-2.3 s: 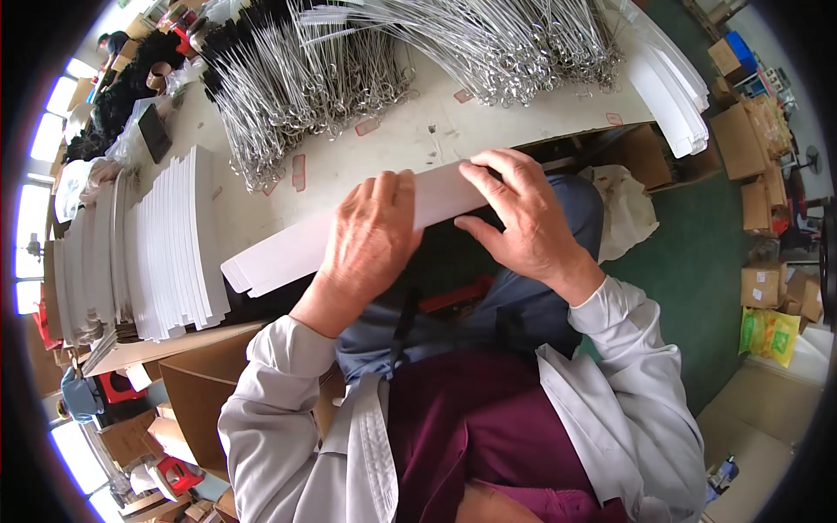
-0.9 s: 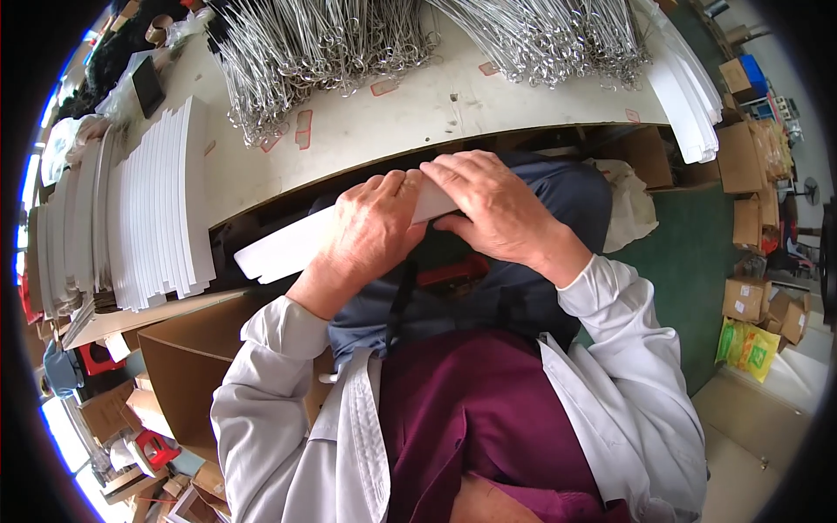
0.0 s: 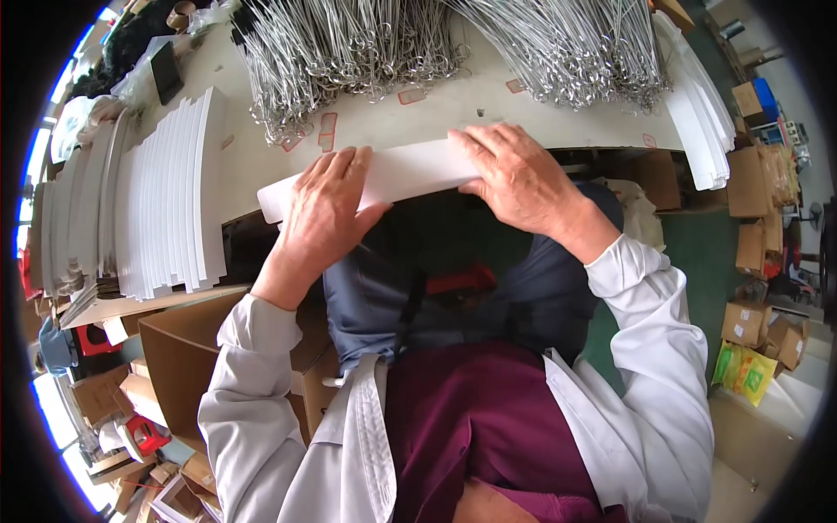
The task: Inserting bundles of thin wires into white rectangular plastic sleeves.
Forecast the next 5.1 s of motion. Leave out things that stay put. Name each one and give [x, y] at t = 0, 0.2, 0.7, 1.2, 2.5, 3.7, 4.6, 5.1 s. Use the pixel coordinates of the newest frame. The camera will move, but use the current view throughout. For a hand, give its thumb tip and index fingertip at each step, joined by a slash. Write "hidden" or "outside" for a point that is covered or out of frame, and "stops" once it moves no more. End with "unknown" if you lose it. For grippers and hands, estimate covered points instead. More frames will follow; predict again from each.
long white box sleeve: [392, 174] [394, 140] [398, 139] [399, 148] [388, 256] [414, 267] [420, 273] [426, 276]
left hand: [376, 203]/[367, 146] [387, 166]/[372, 118] [391, 161]/[373, 121] [363, 184]/[343, 135] [404, 275]/[384, 229] [436, 278]/[422, 225] [442, 279]/[415, 238] [442, 280]/[416, 247]
right hand: [466, 182]/[459, 135] [466, 145]/[445, 108] [462, 152]/[447, 114] [444, 174]/[447, 113] [449, 238]/[457, 206] [436, 258]/[438, 258] [431, 260]/[429, 247] [430, 257]/[429, 253]

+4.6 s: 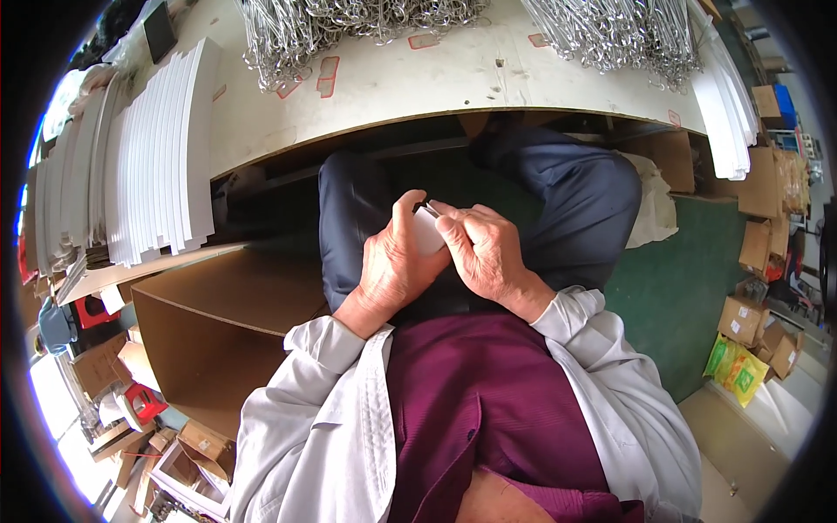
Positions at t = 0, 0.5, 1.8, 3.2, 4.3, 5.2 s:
long white box sleeve: [424, 234] [431, 237] [420, 237] [232, 124] stops
left hand: [448, 241]/[421, 196] [447, 243]/[421, 206] [431, 238]/[414, 206] [312, 32]/[304, 21] outside [442, 121]/[441, 111]
right hand: [437, 220]/[435, 205] [435, 216]/[435, 212] [429, 232]/[423, 207] [475, 88]/[474, 85] [326, 5]/outside outside

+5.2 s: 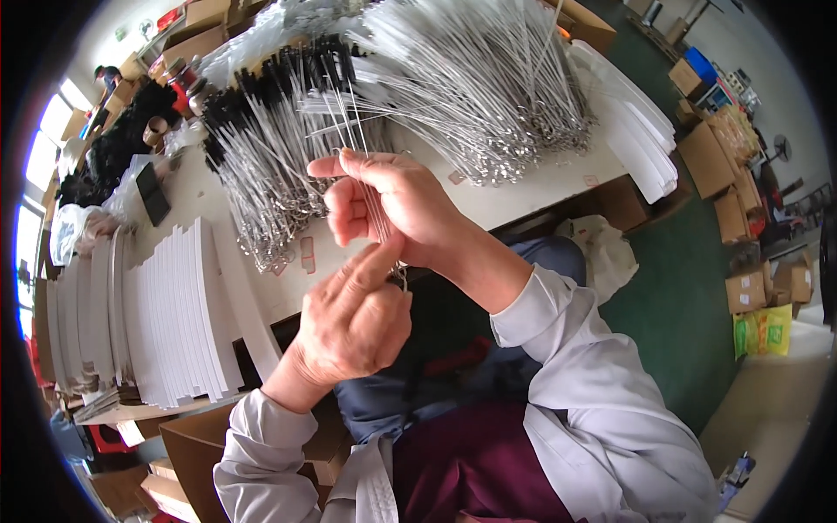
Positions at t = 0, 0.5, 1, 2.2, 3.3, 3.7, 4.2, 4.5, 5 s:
bundle of thin wire brushes: [364, 177] [544, 122] [549, 131] [488, 72] [390, 250] [390, 273] [398, 284] [397, 280] [390, 292]
left hand: [393, 292]/[389, 290] [450, 187]/[449, 171] [478, 128]/[476, 126] outside [264, 176]/[278, 184] [290, 233]/[290, 229] [340, 284]/[341, 272] [275, 299]/[243, 286] [254, 326]/[249, 320]
right hand: [348, 143]/[311, 172] [537, 120]/[512, 130] [540, 147]/[521, 158] [480, 72]/[461, 87] [410, 259]/[392, 287] [424, 289]/[413, 310] [432, 305]/[424, 307] [434, 301]/[429, 307] [433, 312]/[429, 316]

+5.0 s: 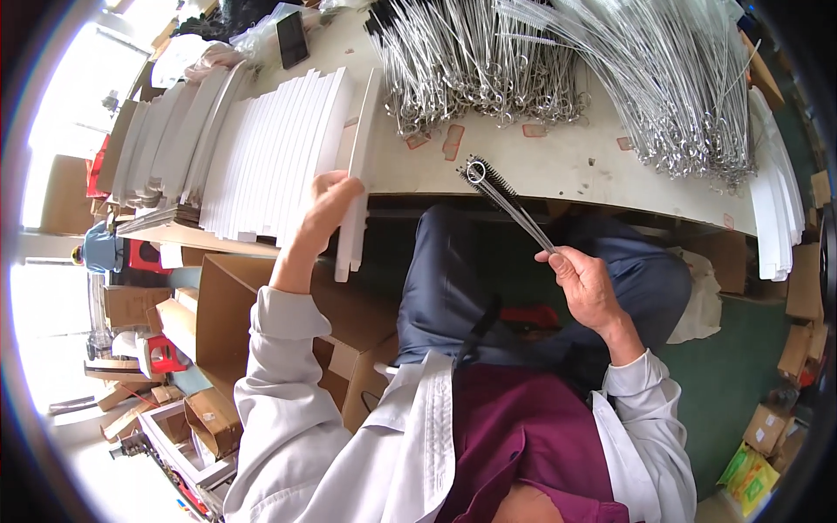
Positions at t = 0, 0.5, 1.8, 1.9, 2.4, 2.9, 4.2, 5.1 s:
long white box sleeve: [358, 170] [325, 169] [399, 180] [427, 188] [445, 237] [475, 279] [508, 285] [515, 291]
bundle of thin wire brushes: [518, 216] [476, 264] [514, 252] [523, 251] [550, 259] [548, 272] [549, 276] hidden
left hand: [361, 188]/[355, 182] [343, 162]/[352, 148] [416, 171]/[436, 172] [446, 185]/[470, 187] [477, 292]/[492, 249] [478, 291]/[493, 245] [504, 302]/[502, 265] [513, 311]/[508, 275]
right hand: [551, 256]/[540, 258] [528, 301]/[519, 302] [523, 271]/[528, 264] [505, 253]/[515, 244] [519, 263]/[535, 264] [562, 248]/[557, 264] [559, 252]/[558, 246] [545, 278]/[541, 248]

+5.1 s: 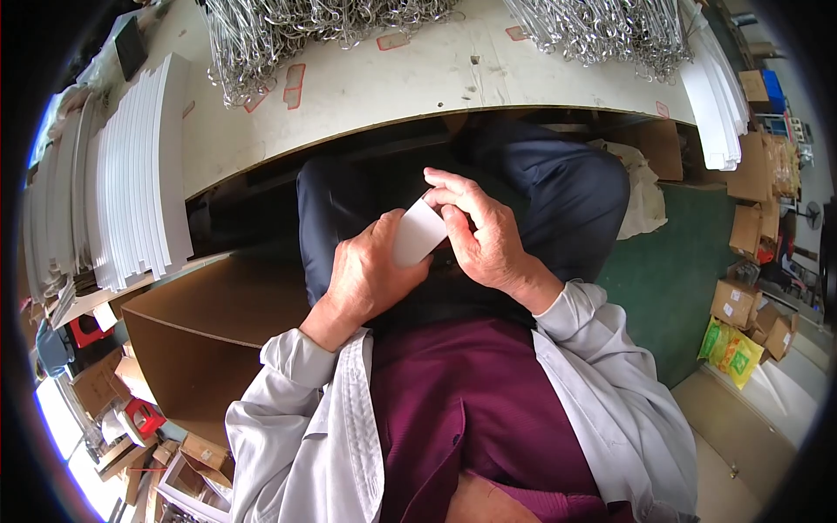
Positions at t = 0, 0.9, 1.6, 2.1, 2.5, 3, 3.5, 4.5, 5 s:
long white box sleeve: [411, 239] [408, 234] [417, 234] [414, 236] [413, 236] [417, 238] [418, 243] [405, 239] [306, 251]
left hand: [423, 255]/[405, 217] [423, 254]/[399, 204] [435, 250]/[426, 203] [431, 248]/[411, 200] [426, 245]/[405, 203] [426, 248]/[409, 206] [427, 251]/[409, 214] [417, 245]/[398, 209] [307, 252]/[297, 237]
right hand: [448, 210]/[433, 177] [438, 229]/[431, 207] [451, 225]/[439, 191] [432, 224]/[429, 214] [420, 218]/[422, 216] [427, 214]/[430, 224] [423, 217]/[432, 228] [410, 245]/[404, 214] [404, 197]/[399, 183]

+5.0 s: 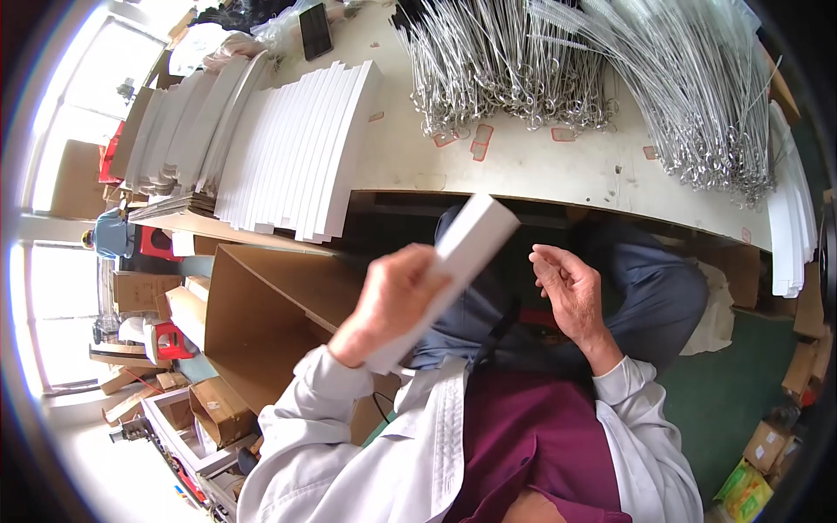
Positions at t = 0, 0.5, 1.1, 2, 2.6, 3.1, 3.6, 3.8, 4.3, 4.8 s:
long white box sleeve: [442, 277] [360, 144] hidden hidden hidden hidden hidden hidden hidden hidden
long white box sleeve: hidden hidden hidden [781, 217] [787, 264] [658, 177] [511, 218] [509, 217] [487, 223] [473, 221]
left hand: [443, 279]/[437, 264] [374, 104]/[358, 99] [441, 177]/[439, 145] [465, 162]/[466, 147] [467, 163]/[469, 148] [588, 288]/[613, 268] [560, 257]/[590, 205] [541, 238]/[559, 185] [525, 243]/[543, 194] [527, 237]/[542, 189]
right hand: [537, 263]/[534, 250] [549, 273]/[544, 267] [760, 261]/[778, 253] [769, 265]/[785, 252] [764, 338]/[784, 331] [692, 306]/[726, 275] [600, 273]/[605, 233] [609, 248]/[624, 210] [571, 242]/[593, 216] [581, 225]/[581, 216]

